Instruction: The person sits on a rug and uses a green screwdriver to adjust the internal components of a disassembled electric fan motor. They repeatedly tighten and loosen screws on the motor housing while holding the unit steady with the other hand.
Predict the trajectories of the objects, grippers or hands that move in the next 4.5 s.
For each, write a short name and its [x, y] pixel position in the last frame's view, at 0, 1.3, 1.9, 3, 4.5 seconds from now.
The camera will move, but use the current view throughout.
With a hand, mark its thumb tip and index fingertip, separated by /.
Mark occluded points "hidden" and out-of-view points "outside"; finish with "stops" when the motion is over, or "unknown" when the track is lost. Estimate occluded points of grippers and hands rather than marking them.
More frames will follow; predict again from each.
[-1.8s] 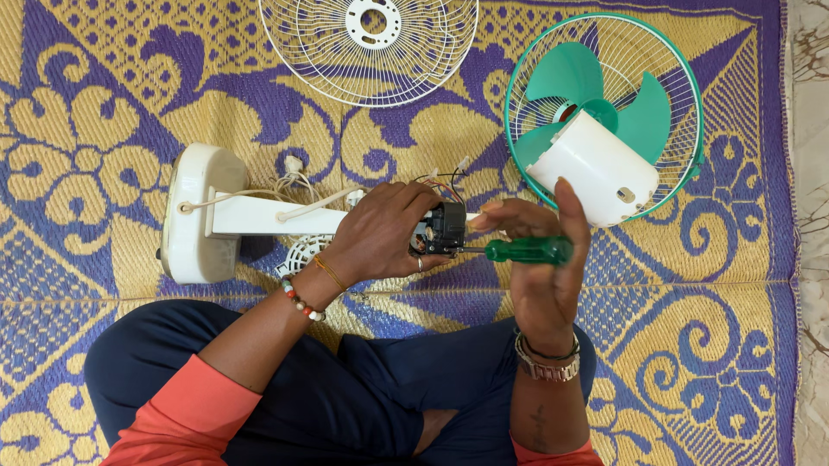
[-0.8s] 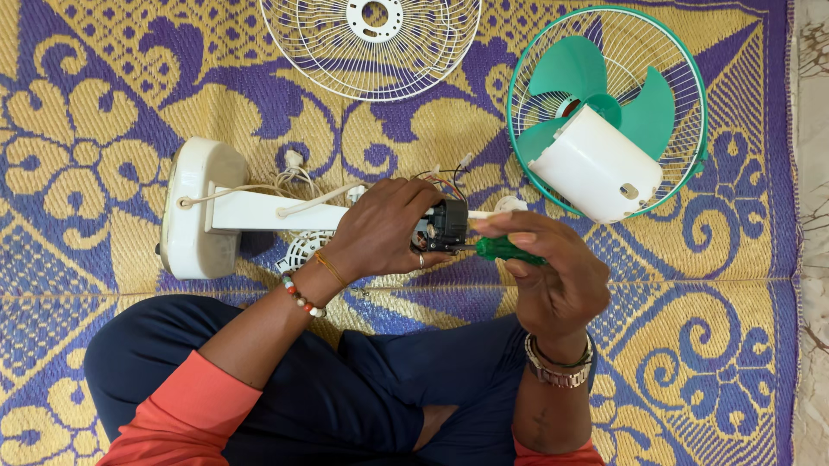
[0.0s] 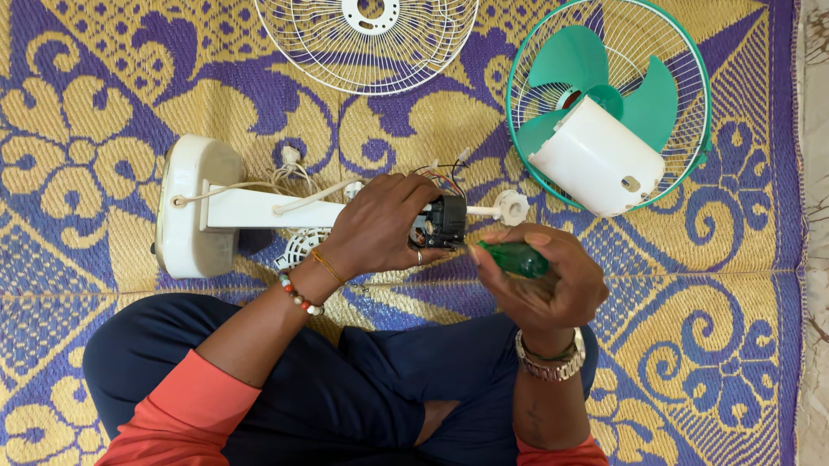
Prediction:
green-handled screwdriver: [497, 254] [476, 242] [500, 260] [460, 303] [448, 290]
right hand: [474, 248]/[529, 221] [476, 250]/[479, 233] [516, 256]/[524, 234] [480, 313]/[476, 306] [447, 306]/[442, 300]

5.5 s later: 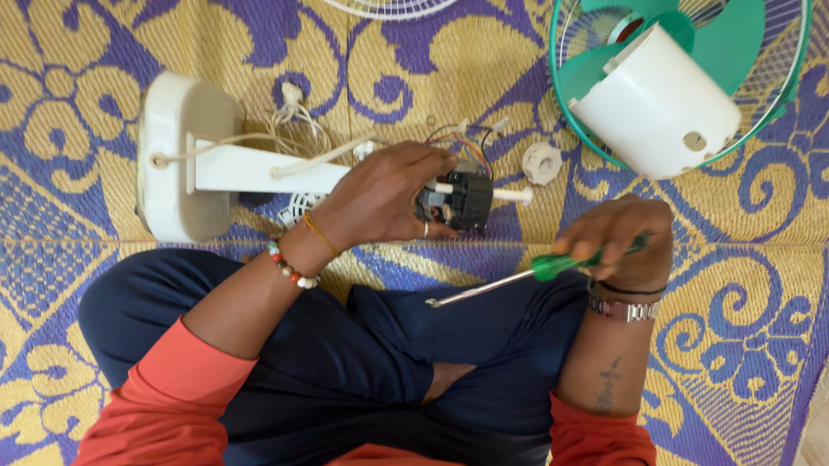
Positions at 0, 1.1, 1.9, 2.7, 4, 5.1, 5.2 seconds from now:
green-handled screwdriver: [541, 269] [568, 179] [568, 177] [567, 178] [570, 185] [586, 177] [589, 177]
left hand: [447, 239]/[453, 165] [453, 251]/[458, 175] [453, 254]/[463, 173] [455, 255]/[464, 181] [451, 260]/[467, 184] [450, 259]/[460, 192] [451, 258]/[463, 185]
right hand: [604, 264]/[607, 252] [631, 182]/[640, 165] [626, 182]/[634, 166] [628, 183]/[638, 166] [633, 189]/[649, 169] [658, 175]/[678, 148] [664, 178]/[687, 147]

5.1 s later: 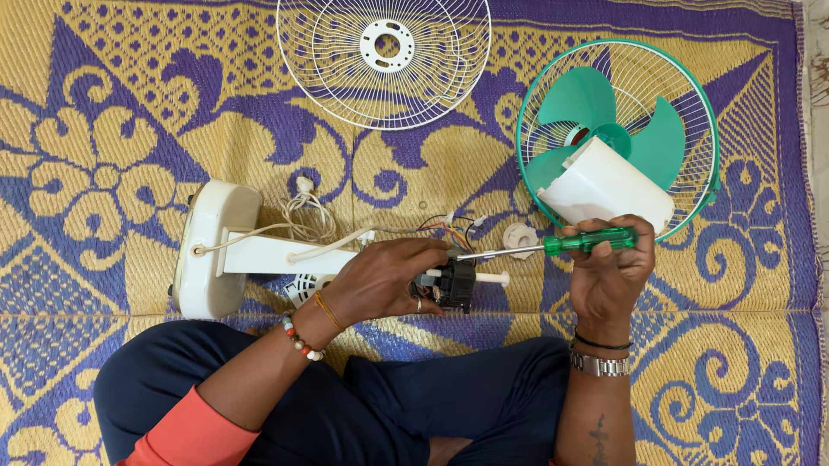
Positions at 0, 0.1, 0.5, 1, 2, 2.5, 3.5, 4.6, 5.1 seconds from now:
green-handled screwdriver: [548, 246] [550, 246] [557, 264] [481, 279] [478, 280] [474, 275] [469, 288] [477, 293] [486, 289]
left hand: [438, 319]/[444, 261] [438, 319]/[446, 255] [435, 317]/[443, 250] [435, 322]/[446, 251] [435, 320]/[446, 253] [434, 318]/[445, 252] [436, 316]/[446, 250] [426, 298]/[446, 245] [439, 313]/[447, 248]
right hand: [603, 244]/[617, 222] [607, 247]/[624, 221] [599, 274]/[662, 246] [473, 296]/[513, 268] [476, 301]/[506, 282] [481, 310]/[504, 276] [445, 321]/[480, 289] [437, 308]/[454, 301] [461, 314]/[488, 278]

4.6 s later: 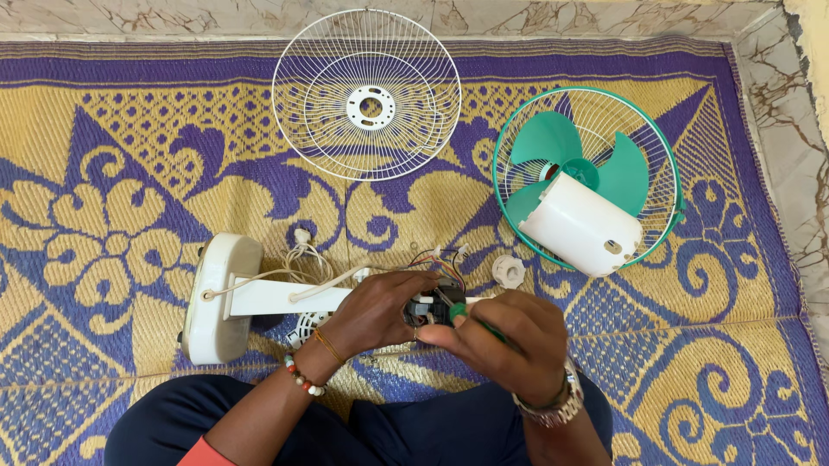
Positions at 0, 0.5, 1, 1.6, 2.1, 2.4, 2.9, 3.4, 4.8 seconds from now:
green-handled screwdriver: [460, 313] [468, 309] [460, 300] [455, 302] [463, 301] [448, 301] [464, 309] [458, 306] [476, 298]
left hand: [423, 333]/[437, 281] [436, 346]/[438, 283] [434, 346]/[435, 281] [434, 343]/[437, 278] [433, 344]/[435, 280] [437, 343]/[435, 279] [435, 342]/[436, 276] [432, 334]/[440, 274] [426, 324]/[436, 274]
right hand: [428, 332]/[439, 320] [449, 335]/[468, 298] [448, 340]/[462, 295] [457, 335]/[470, 310] [450, 337]/[457, 298] [475, 346]/[470, 309] [456, 346]/[476, 314] [439, 347]/[454, 309] [441, 332]/[457, 295]

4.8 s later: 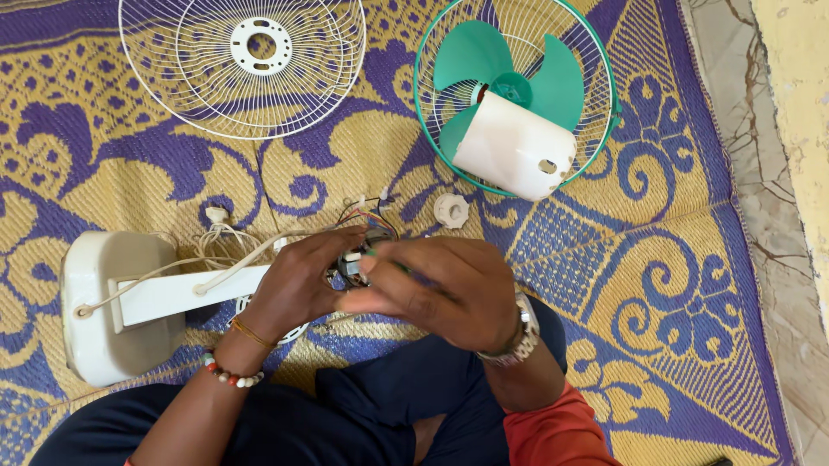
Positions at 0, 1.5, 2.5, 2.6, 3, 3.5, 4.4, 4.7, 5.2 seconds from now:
green-handled screwdriver: [391, 267] [361, 277] [349, 285] [354, 276] [337, 266] [319, 263] [586, 361] [512, 343] [417, 299]
left hand: [362, 290]/[362, 235] [375, 304]/[363, 235] [374, 302]/[365, 241] [375, 302]/[362, 240] [371, 299]/[364, 231] [374, 301]/[361, 235] [373, 319]/[360, 256] [375, 320]/[364, 252] [378, 314]/[367, 248]
right hand: [357, 312]/[365, 269] [401, 306]/[378, 282] [370, 293]/[376, 297] [379, 283]/[377, 269] [372, 292]/[340, 300] [402, 318]/[387, 331] outside [634, 322]/[585, 359] [545, 322]/[506, 346]

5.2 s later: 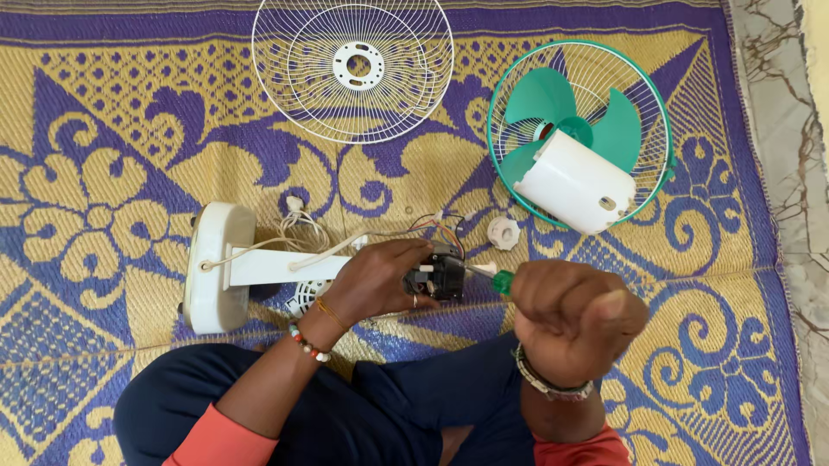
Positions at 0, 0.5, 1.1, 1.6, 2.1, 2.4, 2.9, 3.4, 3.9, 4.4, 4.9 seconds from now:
green-handled screwdriver: [501, 281] [482, 270] [549, 350] [475, 344] [529, 335] [543, 304] [496, 206] [517, 198] [549, 199] [484, 275] [446, 437]
white fan stand with exposed motor: [320, 268] [320, 265] [322, 276] [325, 269] [323, 276] [325, 269] [326, 273] [327, 268] [330, 269] [327, 303] [292, 375]
left hand: [432, 311]/[431, 250] [433, 308]/[430, 247] [436, 303]/[428, 247] [436, 293]/[426, 225] [434, 304]/[428, 242] [438, 291]/[421, 230] [439, 290]/[423, 218] [446, 292]/[428, 210] [437, 296]/[424, 210] [421, 303]/[426, 261] [423, 426]/[445, 406]
right hand: [619, 302]/[572, 331] [573, 291]/[541, 321] [617, 335]/[593, 359] [470, 328]/[470, 319] [555, 341]/[549, 327] [502, 316]/[509, 295] [466, 226]/[466, 210] [478, 214]/[482, 197] [505, 214]/[510, 197] [476, 293]/[456, 283] [449, 443]/[432, 435]

